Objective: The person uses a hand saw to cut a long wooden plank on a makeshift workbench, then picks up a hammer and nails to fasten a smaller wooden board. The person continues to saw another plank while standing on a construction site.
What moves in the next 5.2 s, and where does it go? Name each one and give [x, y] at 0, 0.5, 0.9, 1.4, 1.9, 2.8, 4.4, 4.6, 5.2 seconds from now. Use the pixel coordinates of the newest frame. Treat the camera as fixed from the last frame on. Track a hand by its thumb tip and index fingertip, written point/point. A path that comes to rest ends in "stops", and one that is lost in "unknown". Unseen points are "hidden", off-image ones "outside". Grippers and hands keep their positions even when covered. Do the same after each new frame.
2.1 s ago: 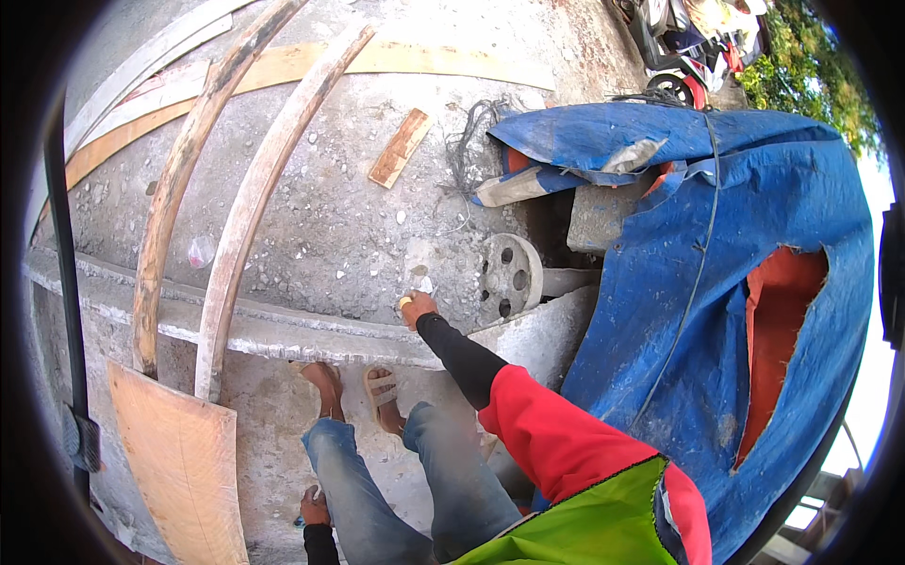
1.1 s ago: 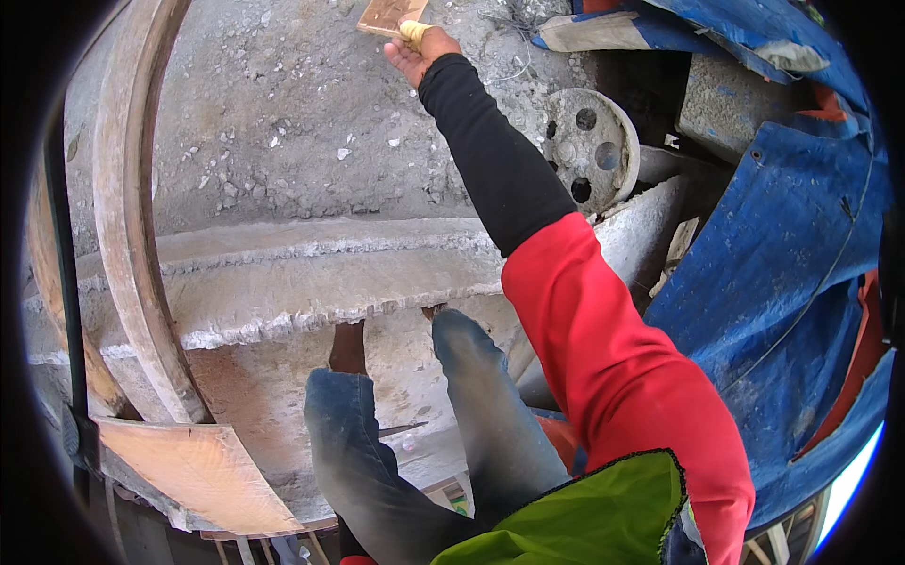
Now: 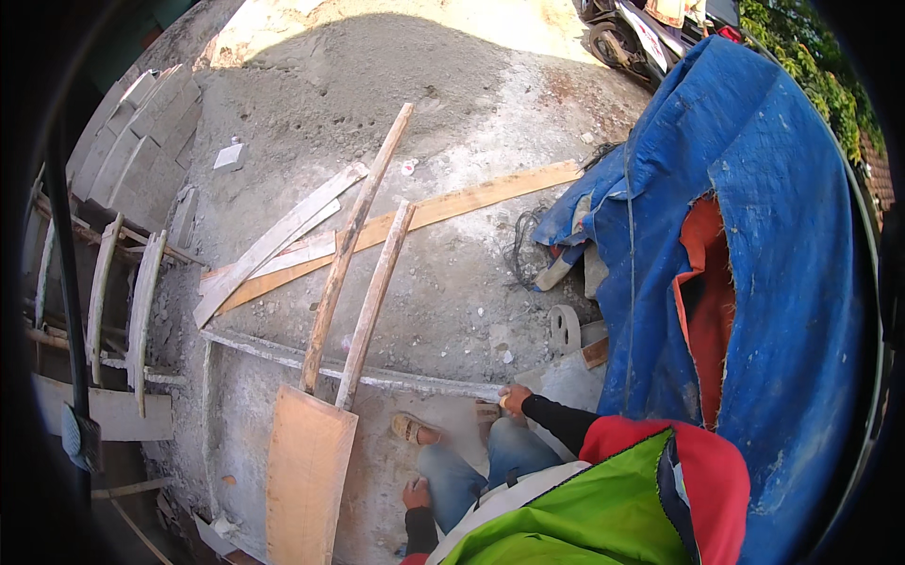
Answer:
left hand: [424, 479]/[417, 477] [432, 513]/[431, 512] [472, 556]/[469, 553] [494, 539]/[496, 538] [488, 542]/[495, 537] outside [433, 557]/[442, 559] stops
right hand: [502, 399]/[498, 395] [408, 403]/[368, 387] outside/[357, 563] [367, 536]/[354, 536] [335, 542]/[339, 544] outside [402, 544]/[403, 548] [406, 541]/[407, 544] [413, 551]/[413, 553]

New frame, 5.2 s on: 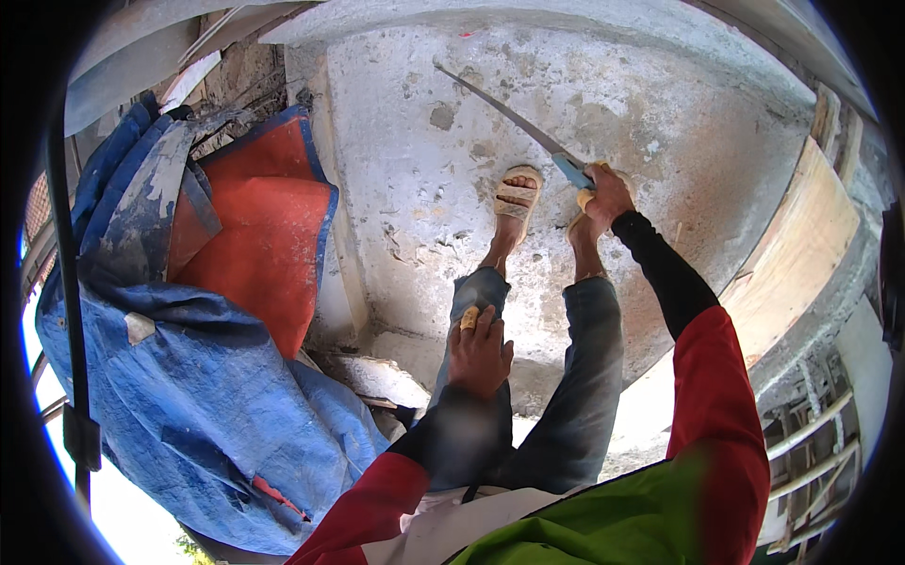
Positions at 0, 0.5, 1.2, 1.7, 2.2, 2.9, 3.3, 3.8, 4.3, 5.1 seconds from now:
hand saw with teal handle: [530, 130] [662, 328] [638, 407] [639, 409] [659, 448] [799, 397] [823, 365] [841, 352] [846, 371] [843, 350]
left hand: [506, 343]/[500, 320] [460, 304]/[451, 281] [524, 318]/[519, 293] [582, 348]/[577, 327] [599, 319]/[595, 290] [791, 155]/[801, 109] [772, 149]/[776, 112] [768, 187]/[796, 144] [781, 207]/[808, 160] [774, 179]/[793, 152]
right hand: [584, 193]/[586, 174] [621, 401]/[644, 379] [635, 459]/[640, 450] [640, 469]/[647, 463] [646, 514]/[663, 508] [766, 455]/[777, 443] [794, 429]/[805, 415] [819, 407]/[829, 392] [821, 424]/[835, 409] [827, 396]/[841, 380]

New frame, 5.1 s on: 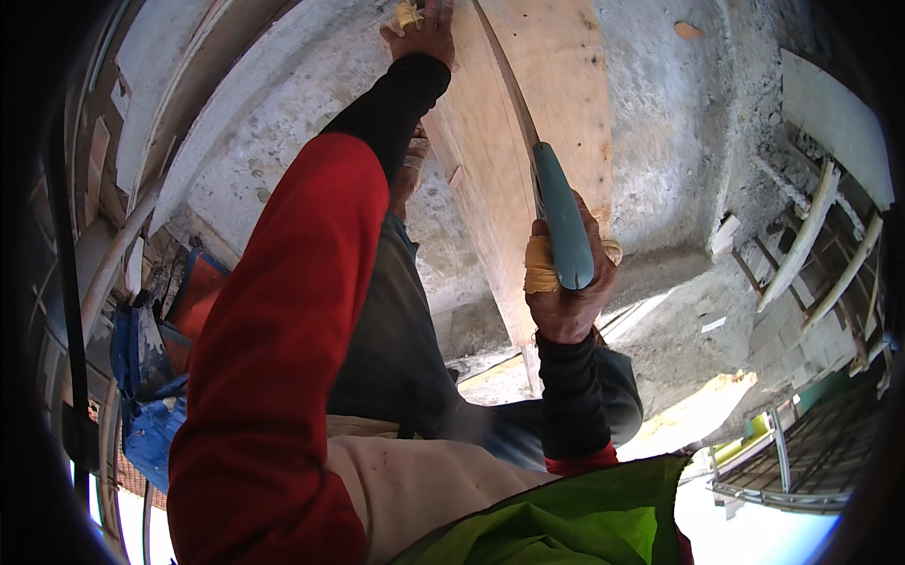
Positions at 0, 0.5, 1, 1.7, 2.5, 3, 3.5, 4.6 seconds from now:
hand saw with teal handle: [537, 145] [545, 159] [539, 153] [555, 141] [527, 138] [519, 93] [540, 147] [507, 64]
right hand: [537, 228]/[561, 186] [548, 250]/[566, 202] [542, 234]/[561, 181] [546, 223]/[575, 191] [522, 221]/[547, 175] [512, 177]/[543, 121] [526, 206]/[558, 152] [518, 152]/[531, 106]

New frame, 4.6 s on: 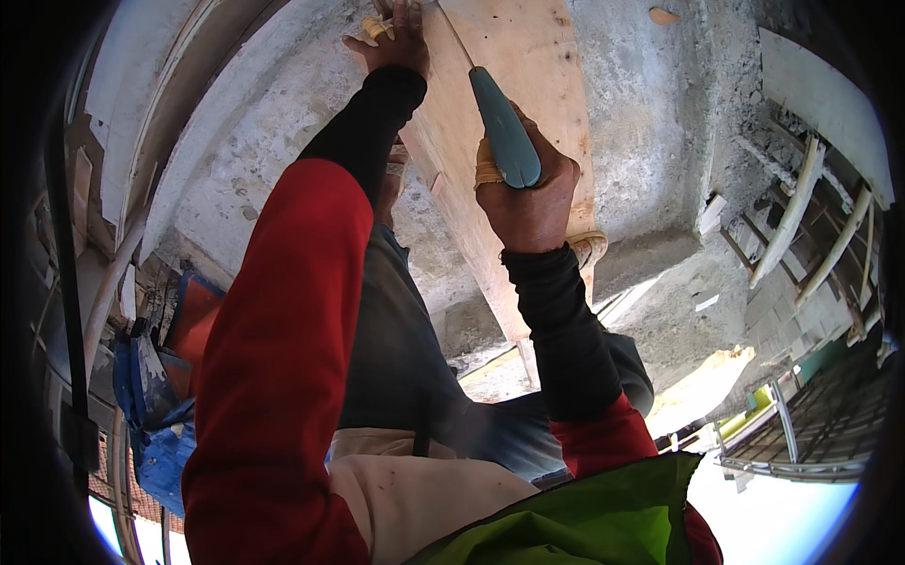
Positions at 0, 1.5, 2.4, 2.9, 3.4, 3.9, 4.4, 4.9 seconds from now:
hand saw with teal handle: [478, 76] [504, 129] [499, 126] [510, 145] [506, 146] [505, 144] [504, 128] [506, 118]
left hand: [410, 35]/[407, 4] [397, 9]/[371, 5] stops
right hand: [494, 165]/[505, 117] [510, 201]/[532, 155] [506, 189]/[525, 150] [523, 228]/[533, 180] [509, 192]/[526, 172] [501, 186]/[514, 170] [514, 173]/[523, 141] [515, 203]/[532, 150]

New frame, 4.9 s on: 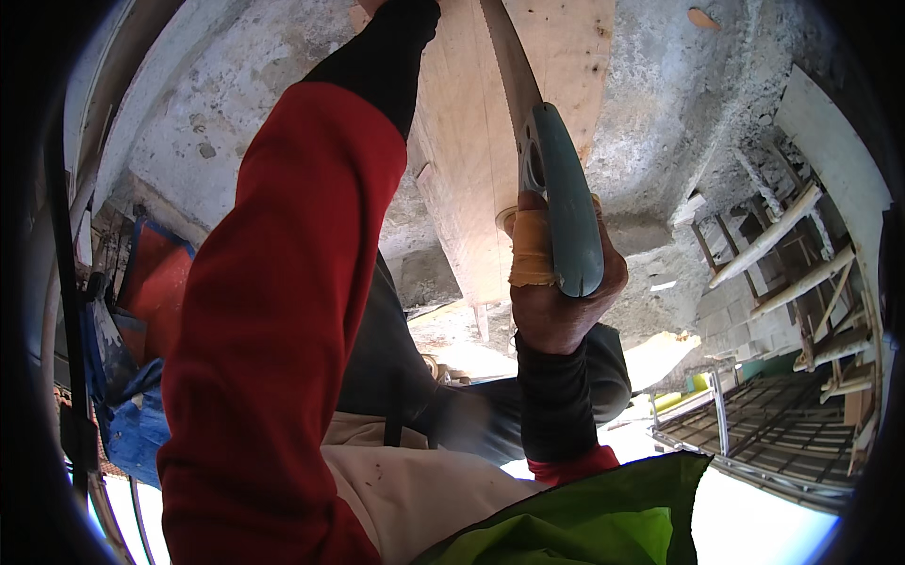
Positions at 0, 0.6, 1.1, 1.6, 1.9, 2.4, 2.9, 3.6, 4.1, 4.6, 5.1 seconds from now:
hand saw with teal handle: [536, 116] [531, 128] [523, 101] [537, 159] [530, 176] [523, 151] [537, 90] [522, 98] [511, 130] [510, 146] [527, 164]
right hand: [523, 222]/[560, 166] [513, 224]/[536, 201] [509, 184]/[544, 133] [522, 224]/[548, 200] [509, 242]/[543, 219] [505, 212]/[548, 167] [508, 159]/[542, 119] [501, 163]/[532, 124] [496, 210]/[533, 164] [475, 218]/[540, 158] [498, 229]/[548, 166]

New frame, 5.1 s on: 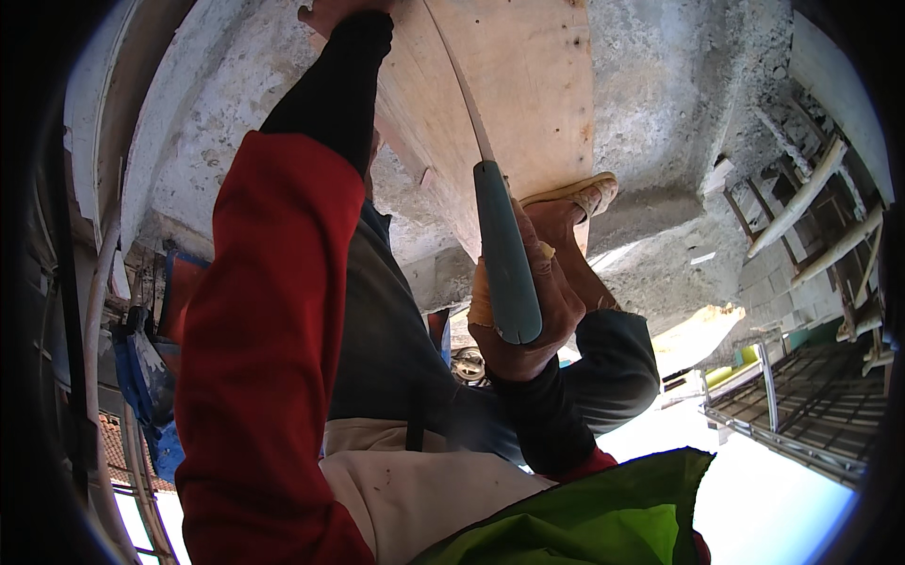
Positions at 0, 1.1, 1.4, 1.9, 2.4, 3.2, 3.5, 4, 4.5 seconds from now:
hand saw with teal handle: [486, 167] [445, 60] [506, 195] [513, 202] [503, 159] [509, 212] [440, 39] [449, 53] [445, 61]
right hand: [470, 238]/[505, 167] [444, 151]/[469, 71] [504, 272]/[532, 208] [501, 271]/[529, 199] [490, 247]/[524, 176] [508, 295]/[533, 234] [454, 151]/[471, 78] [450, 153]/[471, 80] [447, 132]/[467, 74]

